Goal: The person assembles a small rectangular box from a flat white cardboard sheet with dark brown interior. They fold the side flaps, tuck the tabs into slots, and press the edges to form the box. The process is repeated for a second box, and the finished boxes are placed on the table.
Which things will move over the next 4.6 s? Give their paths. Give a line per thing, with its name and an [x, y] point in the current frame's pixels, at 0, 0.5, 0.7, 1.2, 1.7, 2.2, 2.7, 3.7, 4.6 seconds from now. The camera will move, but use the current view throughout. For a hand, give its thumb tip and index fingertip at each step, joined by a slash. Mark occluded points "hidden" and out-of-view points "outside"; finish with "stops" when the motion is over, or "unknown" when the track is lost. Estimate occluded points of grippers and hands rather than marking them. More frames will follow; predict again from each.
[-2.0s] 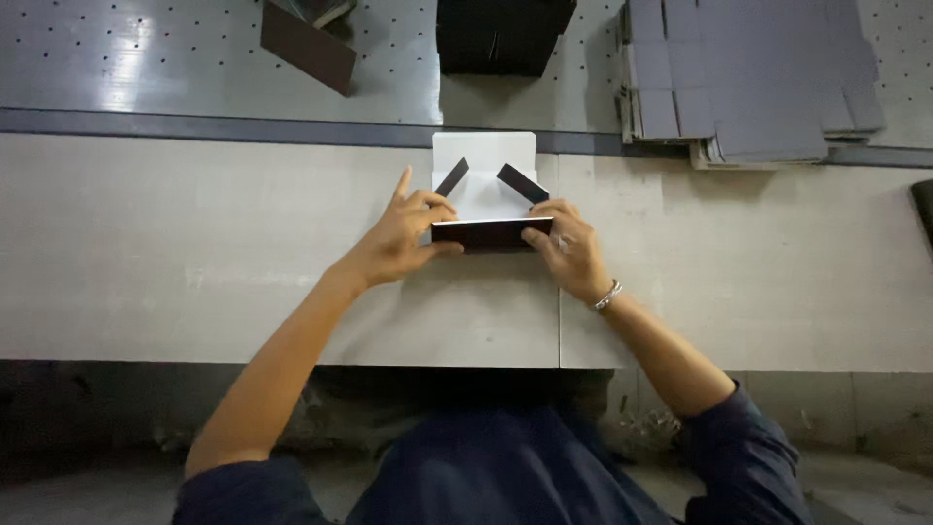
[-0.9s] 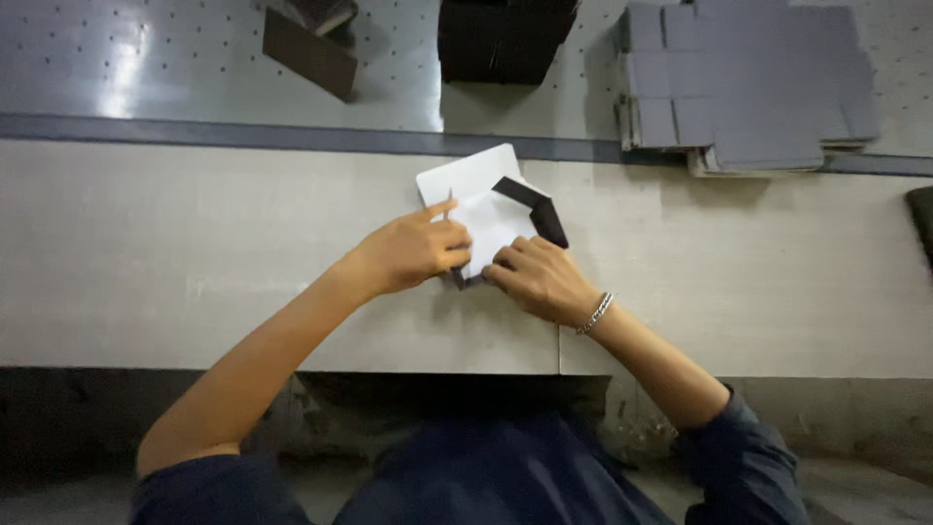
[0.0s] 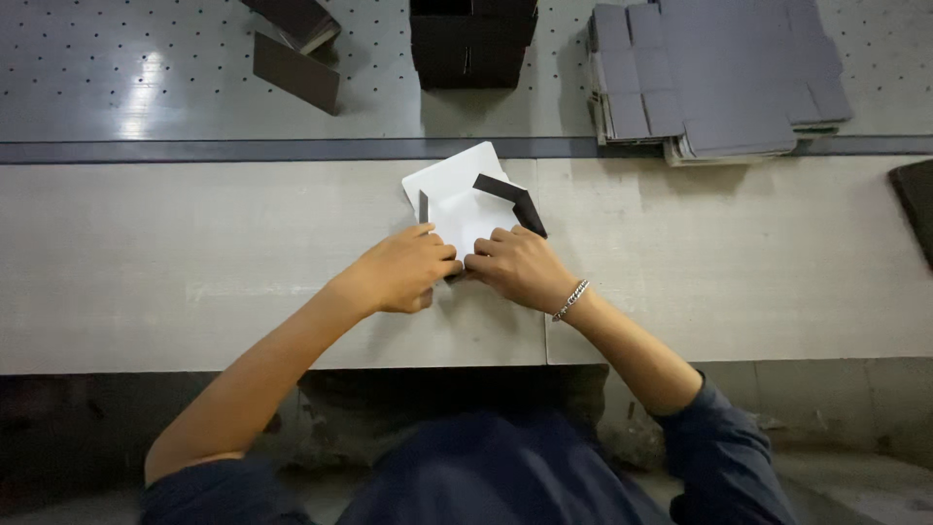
small dark brown and white cardboard box: [472, 219] [464, 215] [472, 214] [470, 220] [478, 225] [485, 235] [493, 283] [481, 242] [482, 243]
left hand: [429, 295]/[446, 272] [463, 295]/[461, 270] [445, 271]/[451, 258] [474, 282]/[476, 272] [494, 300]/[472, 272] [463, 300]/[461, 283] [470, 299]/[442, 286] [458, 235]/[448, 237] [423, 263]/[456, 246]
right hand: [466, 269]/[478, 267] [476, 275]/[486, 251] [525, 279]/[514, 253] [508, 270]/[502, 271] [522, 293]/[505, 283] [534, 277]/[519, 270] [548, 275]/[515, 267] [499, 233]/[502, 236] [539, 273]/[496, 234]

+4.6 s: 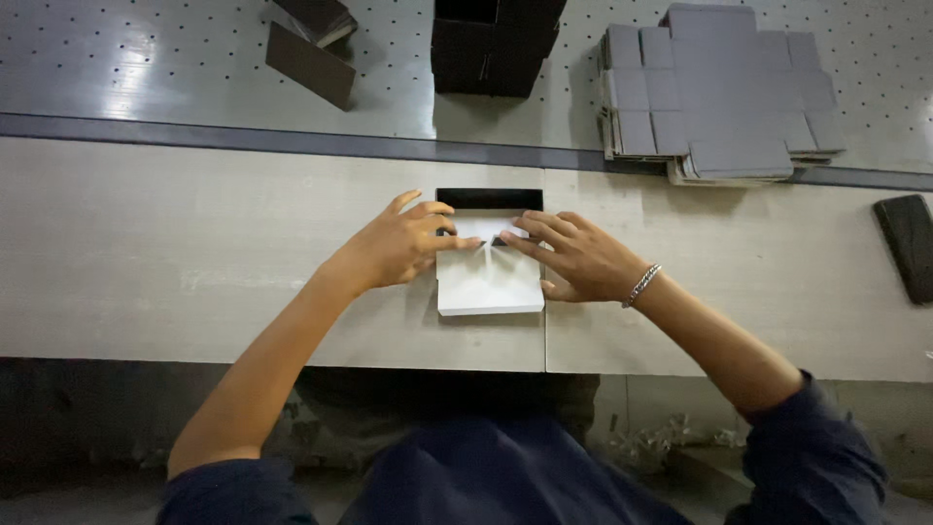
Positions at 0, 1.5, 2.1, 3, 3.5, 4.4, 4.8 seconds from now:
small dark brown and white cardboard box: [490, 245] [500, 231] [493, 248] [486, 243] [473, 236] [461, 221] [472, 217]
dark brown rectangular insert card: [309, 66] [309, 66] [309, 66] [309, 66] [309, 66] [309, 66] [298, 50]
left hand: [429, 261]/[464, 246] [465, 279]/[475, 255] [444, 313]/[464, 278] [452, 268]/[455, 260] [483, 265]/[487, 265] [486, 259]/[482, 241] [379, 92]/[336, 77]
right hand: [544, 278]/[505, 237] [501, 259]/[491, 250] [496, 273]/[500, 269] [525, 282]/[520, 260] [523, 284]/[508, 269] [504, 287]/[496, 264] [518, 254]/[504, 244]

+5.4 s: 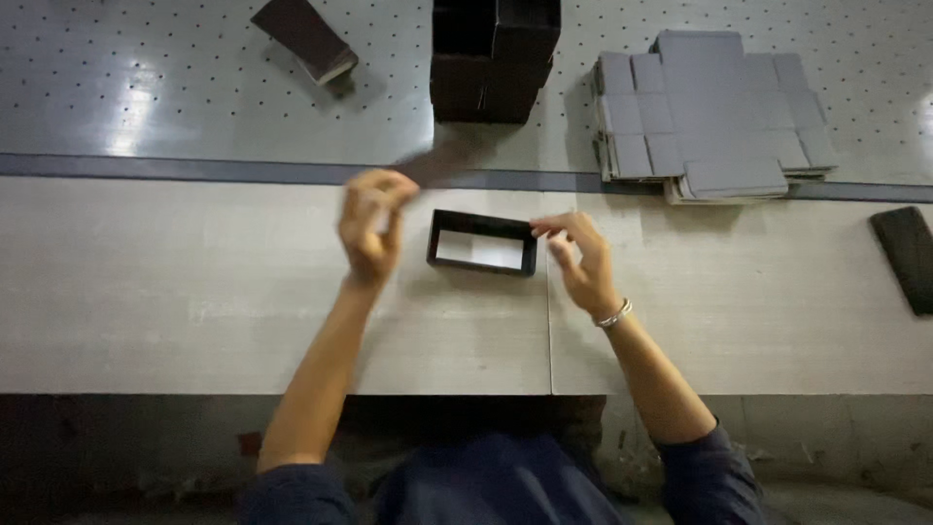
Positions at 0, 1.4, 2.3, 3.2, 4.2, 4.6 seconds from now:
small dark brown and white cardboard box: [483, 244] [483, 259] [491, 261] [499, 248] outside outside
dark brown rectangular insert card: [430, 165] [496, 256] [502, 257] [504, 240] hidden hidden
left hand: [408, 196]/[415, 193] [464, 296]/[460, 226] [494, 285]/[484, 262] [443, 268]/[465, 248] [465, 18]/[466, 8] [478, 27]/[483, 10]
right hand: [547, 240]/[531, 224] [536, 240]/[550, 253] [530, 234]/[547, 220] [546, 229]/[549, 223] [587, 211]/[578, 211] [579, 211]/[569, 215]

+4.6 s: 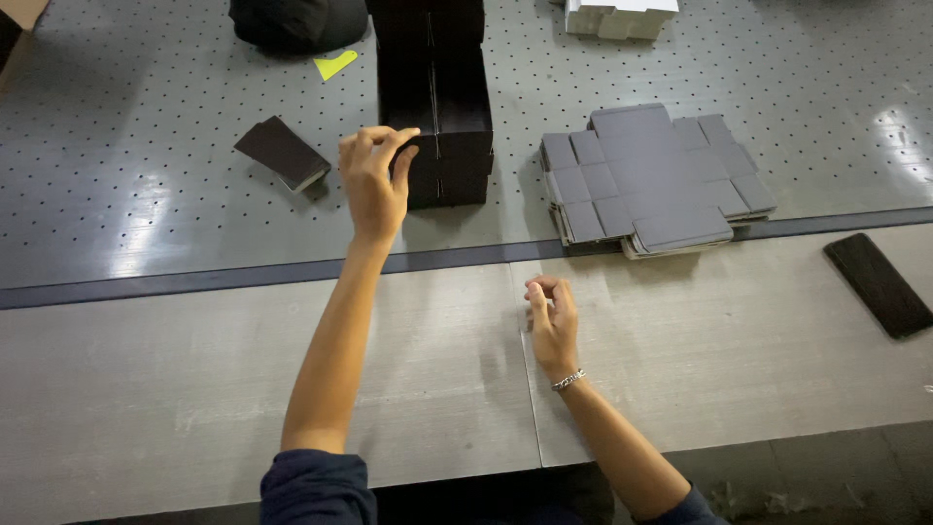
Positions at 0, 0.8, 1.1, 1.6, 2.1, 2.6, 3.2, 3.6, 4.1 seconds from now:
flat die-cut cardboard box blank: [656, 174] [655, 177] [659, 178] [594, 181] [464, 315] [475, 323] [474, 331] stops
left hand: [415, 146]/[416, 134] [450, 280]/[437, 260] [446, 279]/[437, 265] [542, 383]/[500, 292] [438, 380]/[476, 367] [440, 375]/[451, 365] [494, 397]/[481, 327] [451, 347]/[413, 300] [430, 410]/[442, 406]
right hand: [533, 286]/[527, 289] [590, 239]/[592, 232] [589, 243]/[596, 228] [694, 298]/[696, 300] [566, 395]/[566, 320] [520, 374]/[507, 355] [485, 351]/[474, 315] [509, 353]/[523, 303] [523, 412]/[502, 398]

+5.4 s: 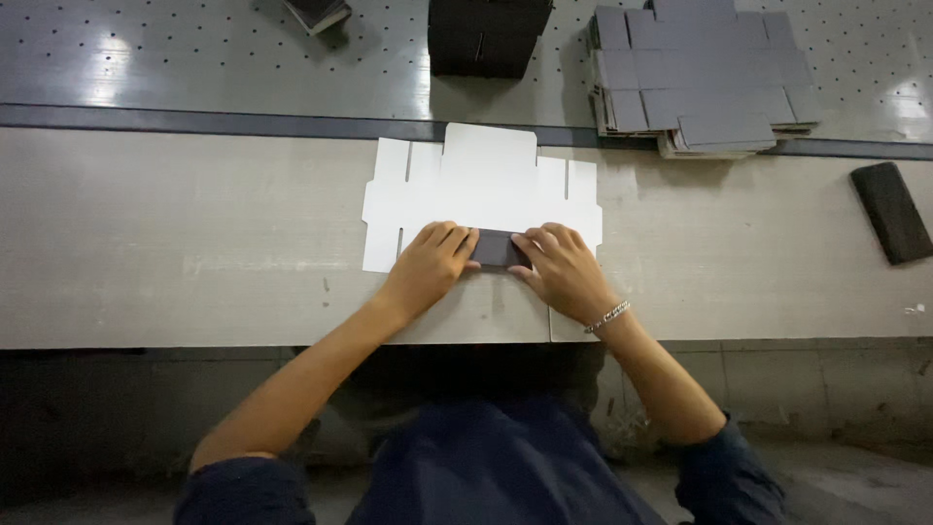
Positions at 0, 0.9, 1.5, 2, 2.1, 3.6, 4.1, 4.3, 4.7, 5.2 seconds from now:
flat die-cut cardboard box blank: [484, 210] [483, 239] [487, 209] [481, 217] [479, 216] [479, 209] [483, 197] stops
left hand: [479, 266]/[475, 235] [504, 274]/[510, 266] [461, 277]/[482, 230] [449, 263]/[465, 241] [442, 266]/[458, 242] [442, 274]/[465, 263] [467, 247]/[472, 207] [476, 265]/[479, 237] [491, 309]/[477, 225] [469, 255]/[471, 222]
right hand: [512, 273]/[517, 240] [543, 183]/[554, 157] [547, 248]/[552, 239] [546, 257]/[522, 235] [542, 254]/[522, 237] [539, 289]/[510, 268] [514, 240]/[512, 204] [506, 238]/[498, 201] [511, 241]/[506, 200] [509, 266]/[516, 226]

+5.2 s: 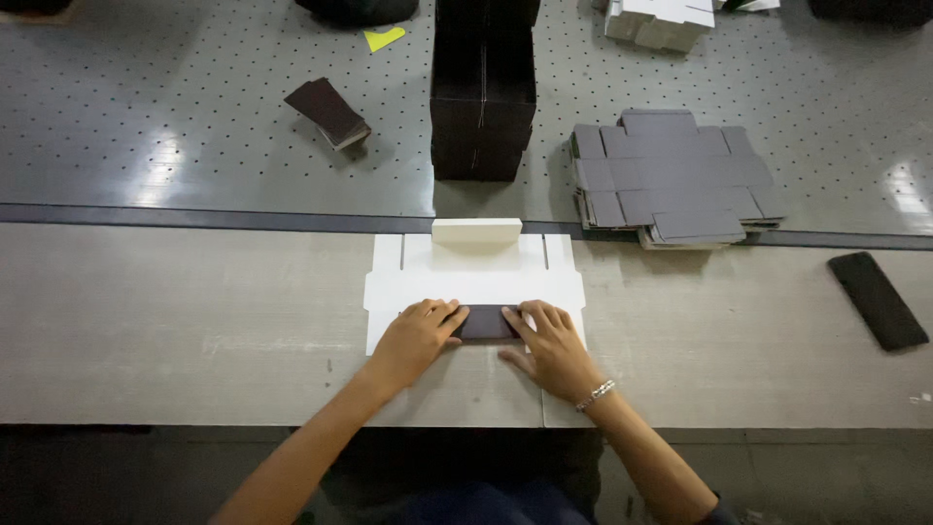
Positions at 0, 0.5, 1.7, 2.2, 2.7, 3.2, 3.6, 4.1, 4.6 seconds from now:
flat die-cut cardboard box blank: [474, 289] [471, 280] [479, 314] [489, 313] [481, 279] [475, 260] [476, 259] [481, 264] [480, 276]
left hand: [461, 343]/[464, 312] [454, 296]/[462, 288] [442, 397]/[455, 363] [437, 382]/[451, 374] [447, 342]/[437, 286] [446, 305]/[429, 249] [491, 378]/[481, 304] [454, 300]/[454, 272] [469, 346]/[473, 324]
right hand: [499, 353]/[506, 316] [516, 296]/[507, 295] [519, 368]/[517, 331] [550, 401]/[525, 354] [515, 337]/[546, 278] [506, 305]/[533, 251] [497, 305]/[496, 267] [496, 299]/[510, 281] [503, 345]/[502, 329]

